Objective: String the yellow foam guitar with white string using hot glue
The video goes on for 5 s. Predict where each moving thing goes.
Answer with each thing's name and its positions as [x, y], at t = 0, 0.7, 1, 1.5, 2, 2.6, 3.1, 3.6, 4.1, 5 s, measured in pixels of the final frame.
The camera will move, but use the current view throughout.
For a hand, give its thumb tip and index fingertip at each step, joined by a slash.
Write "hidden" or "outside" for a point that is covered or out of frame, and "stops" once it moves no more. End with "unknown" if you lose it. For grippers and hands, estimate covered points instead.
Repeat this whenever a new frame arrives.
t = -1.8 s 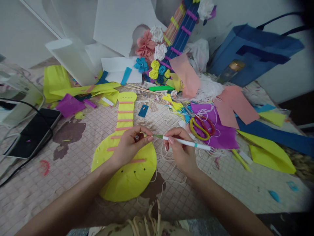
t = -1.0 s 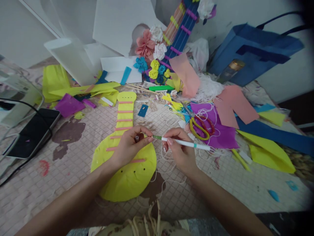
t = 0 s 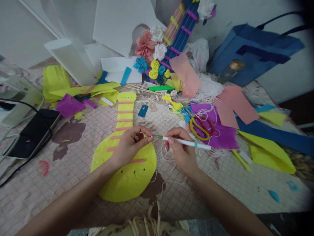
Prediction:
white brush pen with green tip: [183, 142] [185, 138] [186, 138] [188, 137] [190, 135] [183, 140] stops
tiny wooden stick piece: [152, 136] [144, 124] [142, 119] hidden hidden hidden hidden hidden hidden hidden
tiny wooden stick piece: hidden hidden hidden [151, 121] [151, 123] [153, 134] [153, 135] stops
left hand: [153, 137]/[150, 138] [142, 126]/[141, 126] [140, 119]/[141, 120] [148, 121]/[149, 122] [149, 124]/[149, 124] [152, 136]/[152, 136] [152, 136]/[152, 137] stops
right hand: [168, 138]/[166, 138] [171, 134]/[169, 135] [173, 133]/[171, 134] [174, 132]/[172, 134] [177, 130]/[174, 132] [170, 136]/[168, 136] [168, 136]/[166, 137] stops

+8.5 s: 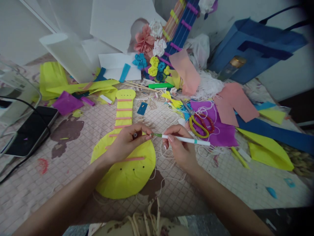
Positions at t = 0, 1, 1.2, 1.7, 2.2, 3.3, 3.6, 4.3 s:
white brush pen with green tip: [182, 140] [184, 137] [185, 136] [187, 135] [188, 134] [182, 139] stops
tiny wooden stick piece: [152, 135] [143, 125] [142, 118] hidden hidden hidden hidden hidden
tiny wooden stick piece: hidden hidden hidden hidden [151, 121] [153, 134] stops
left hand: [151, 136]/[151, 136] [142, 126]/[143, 125] [139, 118]/[140, 118] [143, 118]/[144, 119] [148, 122]/[149, 122] [153, 135]/[152, 134] stops
right hand: [168, 136]/[166, 136] [170, 133]/[168, 133] [171, 132]/[169, 133] [173, 132]/[170, 133] [174, 129]/[172, 131] [169, 135]/[166, 136] stops

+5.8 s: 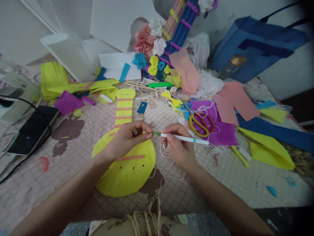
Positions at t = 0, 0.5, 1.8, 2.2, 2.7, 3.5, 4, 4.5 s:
white brush pen with green tip: [180, 138] [180, 138] [181, 138] [180, 138] [181, 139] [186, 132] [188, 131] [190, 131]
tiny wooden stick piece: [152, 134] [152, 134] [152, 134] [152, 135] [152, 135] [144, 115] hidden hidden
left hand: [153, 135]/[151, 134] [152, 136]/[150, 135] [152, 136]/[149, 135] [153, 136]/[150, 135] [153, 136]/[150, 136] [141, 115]/[143, 115] [149, 121]/[148, 121] [152, 126]/[152, 126]
right hand: [167, 135]/[164, 134] [167, 135]/[165, 135] [168, 134]/[166, 135] [166, 135]/[164, 135] [167, 135]/[165, 136] [173, 128]/[171, 129] [175, 127]/[173, 128] [177, 126]/[176, 128]

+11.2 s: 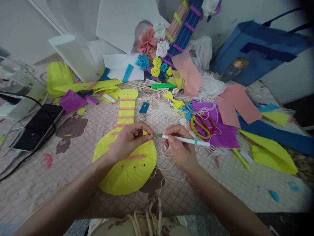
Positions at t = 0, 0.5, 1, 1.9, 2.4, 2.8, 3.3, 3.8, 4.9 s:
white brush pen with green tip: [182, 139] [183, 139] [191, 132] [191, 132] [194, 131] [189, 132] [183, 137] [186, 136] [182, 143]
tiny wooden stick piece: [153, 135] [153, 135] [147, 118] hidden hidden hidden hidden hidden hidden
left hand: [154, 136]/[151, 136] [153, 136]/[151, 135] [144, 120]/[145, 120] [154, 133]/[153, 135] [156, 135]/[155, 135] [155, 137]/[156, 134] [156, 139]/[155, 133] [155, 140]/[155, 137] [154, 141]/[152, 140]
right hand: [168, 137]/[166, 136] [170, 137]/[168, 137] [178, 128]/[176, 129] [178, 127]/[177, 128] [182, 126]/[180, 127] [178, 127]/[176, 129] [172, 133]/[170, 135] [176, 132]/[173, 131] [170, 139]/[167, 141]

